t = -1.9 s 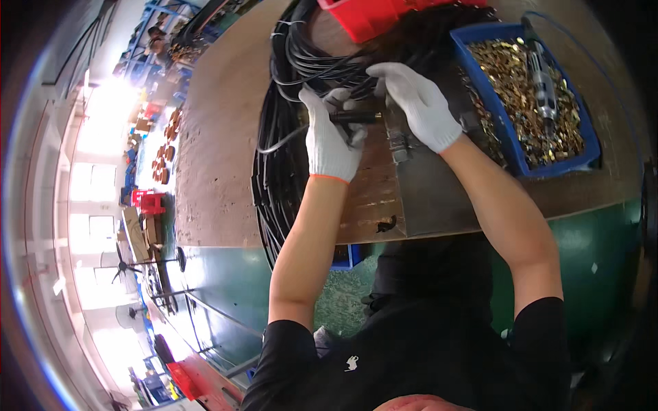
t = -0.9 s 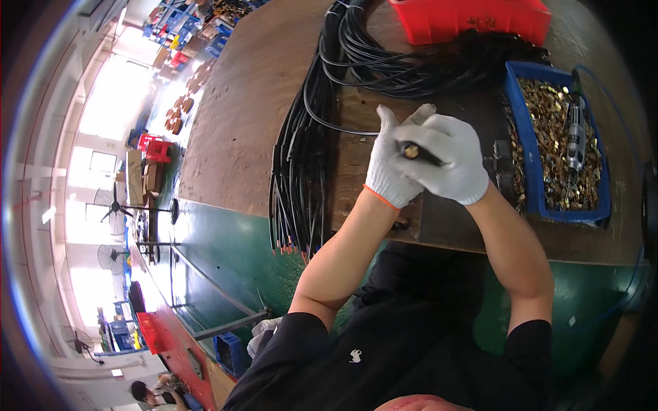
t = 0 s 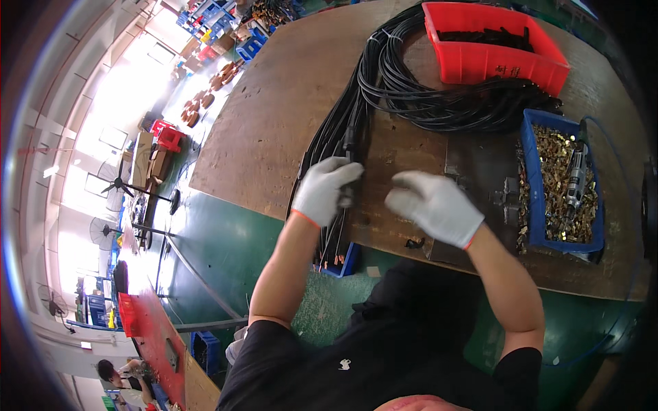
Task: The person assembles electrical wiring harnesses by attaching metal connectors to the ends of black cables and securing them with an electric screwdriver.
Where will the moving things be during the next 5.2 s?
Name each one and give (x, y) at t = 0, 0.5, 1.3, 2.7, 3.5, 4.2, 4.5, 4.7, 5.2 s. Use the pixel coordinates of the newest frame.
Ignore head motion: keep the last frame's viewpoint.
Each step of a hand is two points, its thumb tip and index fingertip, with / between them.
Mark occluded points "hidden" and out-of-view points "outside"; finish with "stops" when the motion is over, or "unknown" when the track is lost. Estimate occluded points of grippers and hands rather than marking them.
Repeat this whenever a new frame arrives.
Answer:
black cable with plug sleeve: (349, 154) (361, 153) (353, 164) (352, 165) (354, 166) (355, 170) (354, 168) (355, 172) (363, 176)
small brass connector: hidden hidden hidden (482, 177) (466, 177) (455, 180) stops
left hand: (361, 166)/(360, 168) (419, 205)/(421, 192) (438, 193)/(441, 183) (437, 184)/(452, 171) (439, 183)/(455, 168) (439, 184)/(446, 175) (438, 179)/(443, 173) (441, 182)/(443, 178) (444, 184)/(445, 182)
right hand: (400, 195)/(404, 184) (424, 216)/(429, 211) (546, 157)/(546, 153) (499, 182)/(491, 166) (479, 174)/(467, 168) (464, 181)/(461, 178) stops

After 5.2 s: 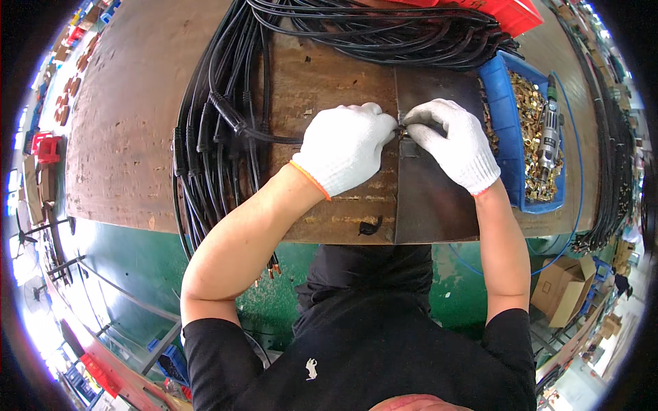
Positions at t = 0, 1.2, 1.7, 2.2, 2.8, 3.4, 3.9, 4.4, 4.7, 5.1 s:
black cable with plug sleeve: (267, 138) (268, 130) (263, 133) (262, 134) (263, 133) (259, 134) (245, 138) (259, 133) (266, 133) (254, 106)
small brass connector: (402, 130) (408, 129) (409, 130) (405, 130) (404, 129) (402, 128) (420, 142) (431, 138) (436, 137) (459, 124)
silver electric screwdriver: (551, 132) (593, 146) (514, 110) (491, 94) (476, 90) (516, 104) (550, 127) (550, 137) stops
left hand: (390, 135)/(388, 129) (394, 131)/(393, 124) (388, 133)/(390, 124) (387, 134)/(388, 125) (387, 131)/(388, 124) (388, 131)/(387, 120) (399, 144)/(395, 133) (412, 143)/(406, 131) (413, 147)/(412, 129) (381, 146)/(390, 107)
right hand: (418, 130)/(415, 119) (604, 134)/(593, 116) (522, 75)/(522, 58) (441, 113)/(463, 68) (421, 97)/(438, 69) (518, 52)/(516, 38) (548, 101)/(551, 112) (465, 130)/(448, 123) (451, 132)/(437, 124) (477, 118)/(457, 114)

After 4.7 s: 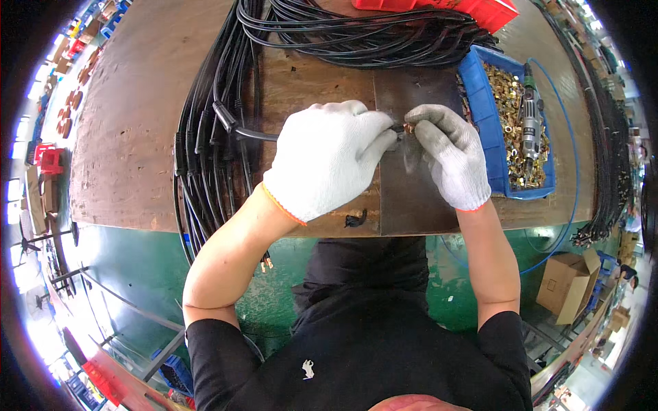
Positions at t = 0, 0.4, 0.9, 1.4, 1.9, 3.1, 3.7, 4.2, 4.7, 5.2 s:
black cable with plug sleeve: (254, 135) (242, 111) (275, 102) (314, 125) (318, 140) (303, 143) (309, 141) (314, 126) (329, 139) (344, 147)
small brass connector: (409, 128) (431, 114) (460, 92) (432, 154) hidden (359, 242) (363, 237) (338, 214) (426, 194) (457, 169)
left hand: (387, 139)/(385, 123) (356, 140)/(361, 103) (270, 111)/(270, 85) (303, 139)/(311, 99) (317, 150)/(324, 112) (313, 154)/(312, 112) (321, 156)/(319, 114) (317, 143)/(326, 111) (344, 159)/(330, 124) (340, 160)/(329, 107)
right hand: (423, 122)/(410, 117) (446, 106)/(429, 106) (484, 86)/(460, 81) (435, 166)/(435, 144) (369, 273)/(370, 256) (378, 278)/(355, 261) (362, 264)/(360, 266) (348, 243)/(322, 234) (416, 212)/(423, 200) (474, 175)/(472, 163)

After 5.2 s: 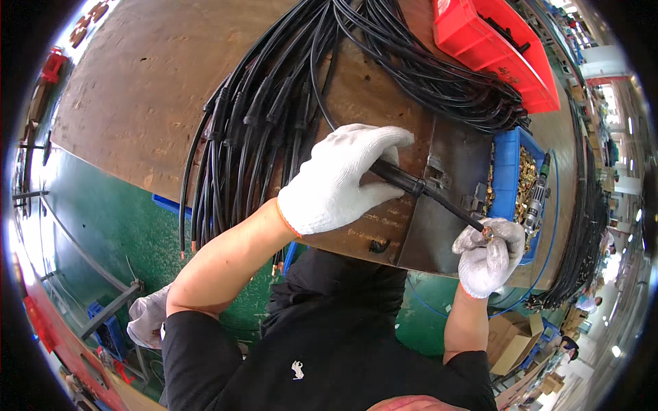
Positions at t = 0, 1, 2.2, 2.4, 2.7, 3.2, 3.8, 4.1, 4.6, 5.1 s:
black cable with plug sleeve: (403, 180) (399, 188) (452, 209) (451, 207) (453, 203) (452, 190) (435, 183) (442, 198) (462, 177) (459, 118)
small brass connector: (486, 233) (475, 245) (468, 214) (468, 214) (469, 207) (471, 198) (486, 230) (474, 217) hidden hidden
left hand: (391, 190)/(410, 140) (386, 208)/(401, 170) (425, 216)/(461, 195) (431, 218)/(462, 192) (432, 213)/(459, 190) (432, 199)/(460, 173) (408, 189)/(414, 146) (424, 205)/(441, 168) (433, 184)/(466, 163) (483, 63)/(479, 91)
right hand: (499, 242)/(498, 232) (470, 254)/(486, 248) (468, 227)/(476, 216) (469, 223)/(480, 213) (468, 218)/(476, 209) (471, 210)/(476, 197) (481, 246)/(496, 233) (473, 235)/(483, 222) (482, 195)/(479, 180) (480, 128)/(465, 143)

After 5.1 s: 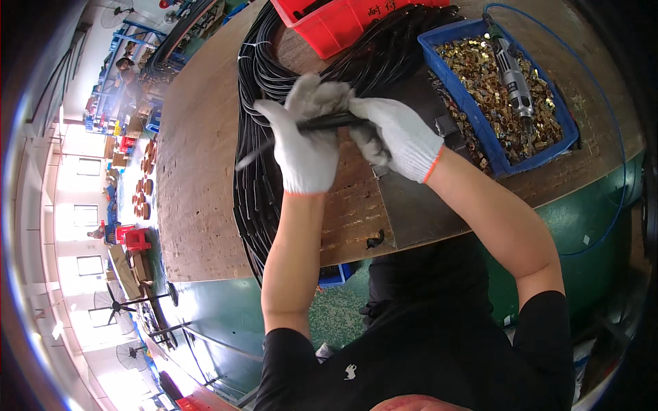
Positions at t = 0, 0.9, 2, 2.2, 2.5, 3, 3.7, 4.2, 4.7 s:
black cable with plug sleeve: (324, 121) (337, 97) (356, 196) (356, 196) (357, 200) (356, 204) (360, 206) (370, 193) (371, 202)
small brass connector: hidden hidden (365, 198) (364, 200) (365, 203) (368, 207) (392, 221) (413, 197) (400, 209)
left hand: (269, 100)/(323, 85) (363, 82)/(378, 86) (328, 153)/(372, 145) (329, 153)/(371, 144) (329, 152)/(379, 141) (331, 174)/(373, 181) (334, 190)/(365, 185) (331, 191)/(371, 175) (336, 195)/(373, 190)
right hand: (359, 99)/(361, 121) (351, 85)/(349, 93) (361, 211)/(348, 182) (361, 211)/(348, 183) (361, 214)/(350, 186) (365, 224)/(362, 192) (379, 235)/(373, 201) (398, 214)/(395, 181) (389, 221)/(384, 186)

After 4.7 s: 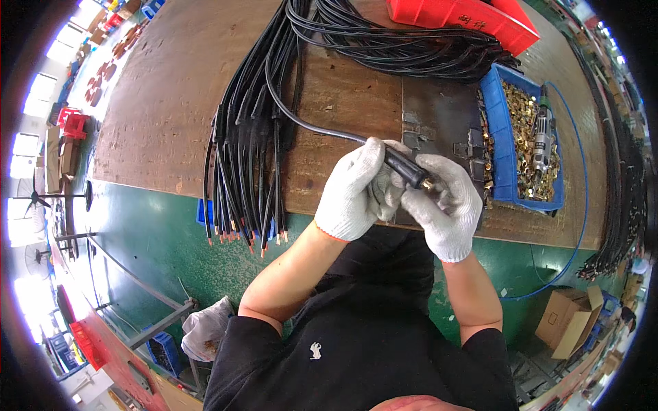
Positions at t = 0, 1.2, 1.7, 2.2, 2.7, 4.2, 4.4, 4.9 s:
black cable with plug sleeve: (401, 164) (407, 142) (419, 144) (413, 134) (415, 133) (408, 129) stops
left hand: (367, 141)/(404, 155) (380, 127)/(410, 139) (408, 162)/(420, 105) (397, 150)/(423, 100) (389, 154)/(416, 123) (412, 144)/(420, 120) (402, 144)/(416, 123) (400, 141)/(413, 123)
right hand: (411, 191)/(424, 157) (406, 155)/(425, 127) (430, 139)/(422, 130) (427, 133)/(429, 121) (414, 153)/(432, 151) (426, 123)/(417, 141) (419, 136)/(427, 140) (421, 130)/(424, 138)

